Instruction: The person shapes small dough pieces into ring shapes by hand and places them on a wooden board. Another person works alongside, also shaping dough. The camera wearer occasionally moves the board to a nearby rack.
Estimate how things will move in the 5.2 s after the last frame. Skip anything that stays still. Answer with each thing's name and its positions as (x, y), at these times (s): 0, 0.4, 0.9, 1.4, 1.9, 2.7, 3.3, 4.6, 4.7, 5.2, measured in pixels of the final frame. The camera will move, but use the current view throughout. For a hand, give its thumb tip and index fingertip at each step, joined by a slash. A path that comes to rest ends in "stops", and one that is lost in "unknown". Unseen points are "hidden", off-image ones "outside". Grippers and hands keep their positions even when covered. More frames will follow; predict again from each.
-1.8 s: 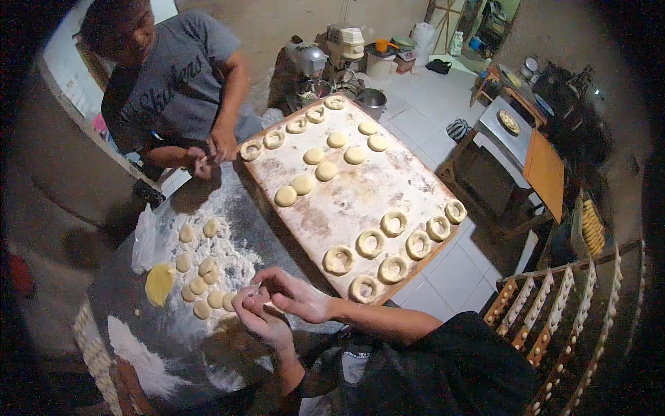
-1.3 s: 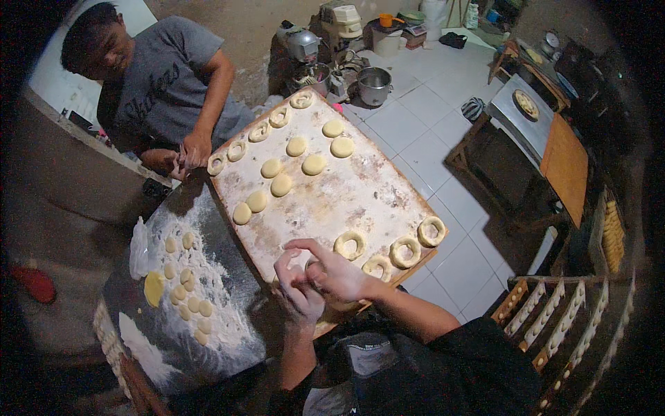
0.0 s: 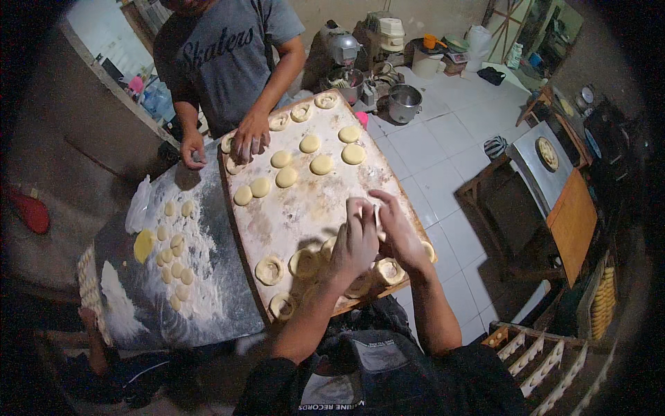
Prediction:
dough piece: (182, 292) (182, 292) (182, 292) (176, 298) (158, 299) (182, 279) (388, 227) (402, 214) (407, 223) (407, 223)
dough piece: (353, 154) (353, 154) (353, 154) (353, 154) (353, 154) (353, 154) (353, 154) (353, 154) (353, 154) (267, 199)
dough piece: (322, 164) (322, 164) (322, 164) (322, 164) (322, 164) (322, 164) (322, 164) (322, 164) (325, 166) (242, 248)
left hand: (370, 214)/(363, 209) (368, 233)/(352, 201) (222, 299)/(210, 291) (196, 301)/(197, 298) (179, 300)/(170, 292) (187, 270)/(198, 265) (376, 210)/(374, 207) (384, 195)/(372, 177) (353, 171)/(337, 162) (249, 247)/(240, 237)
right hand: (378, 213)/(385, 187) (387, 237)/(395, 194) (229, 281)/(224, 274) (187, 295)/(183, 284) (170, 302)/(165, 282) (192, 265)/(192, 251) (402, 213)/(388, 196) (402, 207)/(420, 183) (391, 183)/(403, 171) (270, 208)/(268, 194)

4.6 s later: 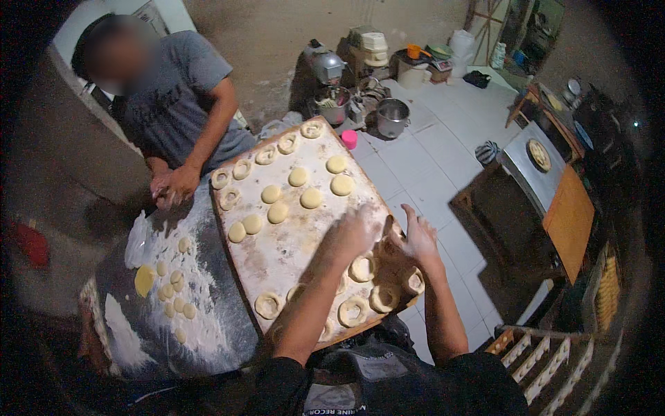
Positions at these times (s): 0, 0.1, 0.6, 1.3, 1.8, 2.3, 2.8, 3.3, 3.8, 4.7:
dough piece: (342, 184) (342, 184) (258, 235) (187, 327) (174, 330) (178, 326) (229, 297) (231, 268) (259, 267) (253, 271)
dough piece: (311, 198) (309, 198) (237, 283) (185, 326) stops
left hand: (368, 222)/(356, 205) (336, 200)/(321, 192) (242, 282)/(233, 273) (197, 334)/(200, 331) (186, 330)/(177, 323) (177, 321)/(182, 308) (227, 282)/(233, 275) (239, 258)/(241, 252) (252, 258)/(230, 249) (204, 322)/(196, 318)
right hand: (388, 232)/(405, 205) (376, 208)/(388, 194) (258, 244)/(255, 230) (191, 331)/(189, 320) (180, 329)/(175, 305) (177, 320)/(181, 296) (229, 286)/(232, 269) (246, 252)/(244, 240) (266, 255)/(270, 222) (195, 312)/(196, 301)

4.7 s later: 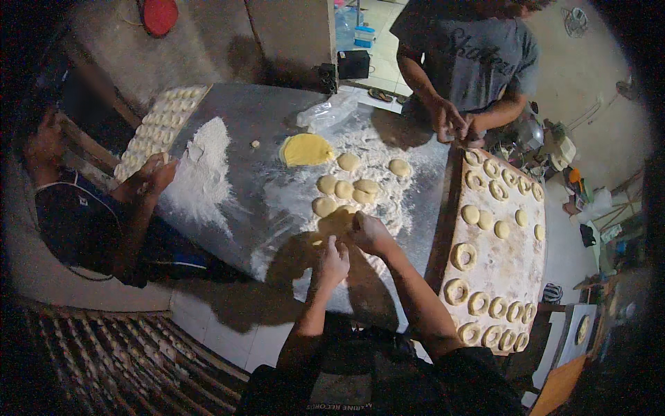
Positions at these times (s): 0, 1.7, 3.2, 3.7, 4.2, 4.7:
dough piece: (345, 245) (345, 245) (343, 254) (331, 254) (364, 256) (491, 278)
dough piece: (346, 229) (482, 259) (488, 273) stops
left hand: (345, 247)/(334, 235) (475, 248)/(476, 244) (342, 276)/(329, 258) (336, 263)/(333, 258) (355, 255)/(350, 234) (473, 260)/(472, 255)
right hand: (350, 234)/(360, 224) (483, 259)/(490, 240) (355, 259)/(357, 246) (339, 264)/(343, 239) (383, 259)/(373, 237) (489, 260)/(491, 243)

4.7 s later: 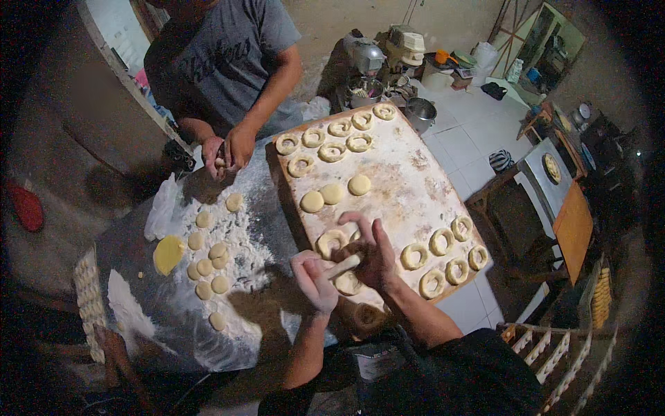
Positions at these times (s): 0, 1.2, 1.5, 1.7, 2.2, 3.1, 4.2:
dough piece: (343, 266) (394, 219) (393, 224) (411, 226) stops
dough piece: (217, 320) (217, 320) (217, 320) (217, 320) (215, 316) (241, 305) (452, 207)
left hand: (314, 262)/(318, 253) (389, 225)/(370, 199) (389, 230)/(367, 210) (322, 272)/(306, 258) (226, 325)/(215, 321) (231, 305)/(226, 289) (449, 191)/(443, 187)
right hand: (341, 243)/(337, 221) (406, 218)/(413, 189) (405, 217)/(407, 190) (333, 250)/(331, 228) (227, 316)/(223, 303) (251, 285)/(247, 263) (454, 189)/(445, 177)

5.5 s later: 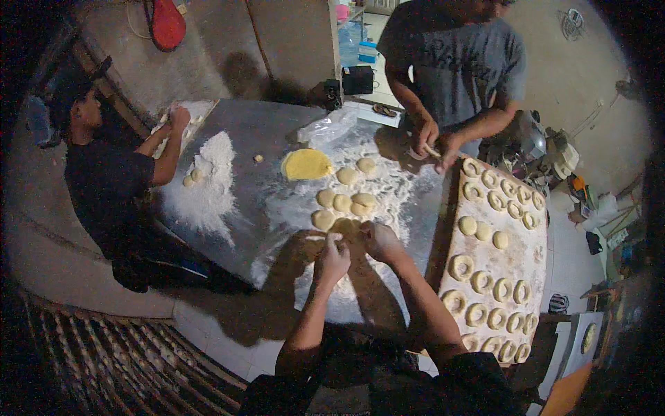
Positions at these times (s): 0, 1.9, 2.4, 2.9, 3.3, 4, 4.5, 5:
dough piece: (346, 227) (555, 285) (562, 294) (536, 299) stops
dough piece: (468, 226) (468, 226) (468, 226) (468, 226) (465, 224) (353, 210) (336, 235) (337, 230)
dough piece: (483, 231) (483, 231) (483, 231) (483, 231) (474, 230) (358, 229) hidden hidden
left hand: (344, 244)/(337, 234) (536, 273)/(535, 271) (560, 283)/(557, 279) (530, 299)/(534, 272) (478, 229)/(474, 213) (370, 216)/(362, 210) (348, 244)/(341, 235) (347, 241)/(342, 227)
right hand: (361, 234)/(364, 230) (557, 290)/(549, 273) (568, 286)/(560, 279) (525, 301)/(546, 289) (505, 258)/(507, 251) (378, 231)/(381, 224) (355, 241)/(360, 229) (348, 244)/(353, 220)

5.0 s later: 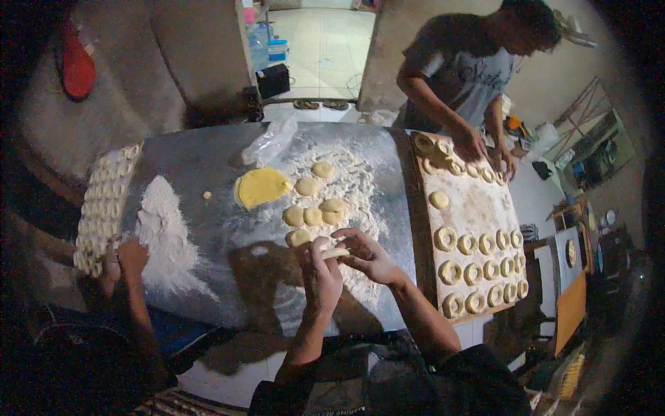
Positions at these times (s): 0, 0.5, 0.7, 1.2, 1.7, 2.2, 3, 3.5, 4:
dough piece: (334, 253) (405, 257) (461, 257) (507, 221) (474, 217) (466, 219) stops
dough piece: (439, 200) (439, 200) (439, 200) (439, 200) (405, 194) (376, 203) (339, 259) (346, 259) (390, 248)
left hand: (337, 255)/(328, 243) (383, 254)/(381, 246) (426, 251)/(426, 245) (479, 212)/(475, 211) (458, 194)/(441, 178) (411, 201)/(402, 185) (335, 267)/(328, 262) (345, 264)/(342, 254) (403, 237)/(398, 228)
right hand: (345, 260)/(339, 234) (403, 246)/(390, 224) (448, 240)/(435, 223) (500, 212)/(489, 202) (462, 197)/(466, 186) (440, 198)/(439, 192) (346, 259)/(347, 245) (345, 261)/(344, 230) (421, 234)/(414, 215)

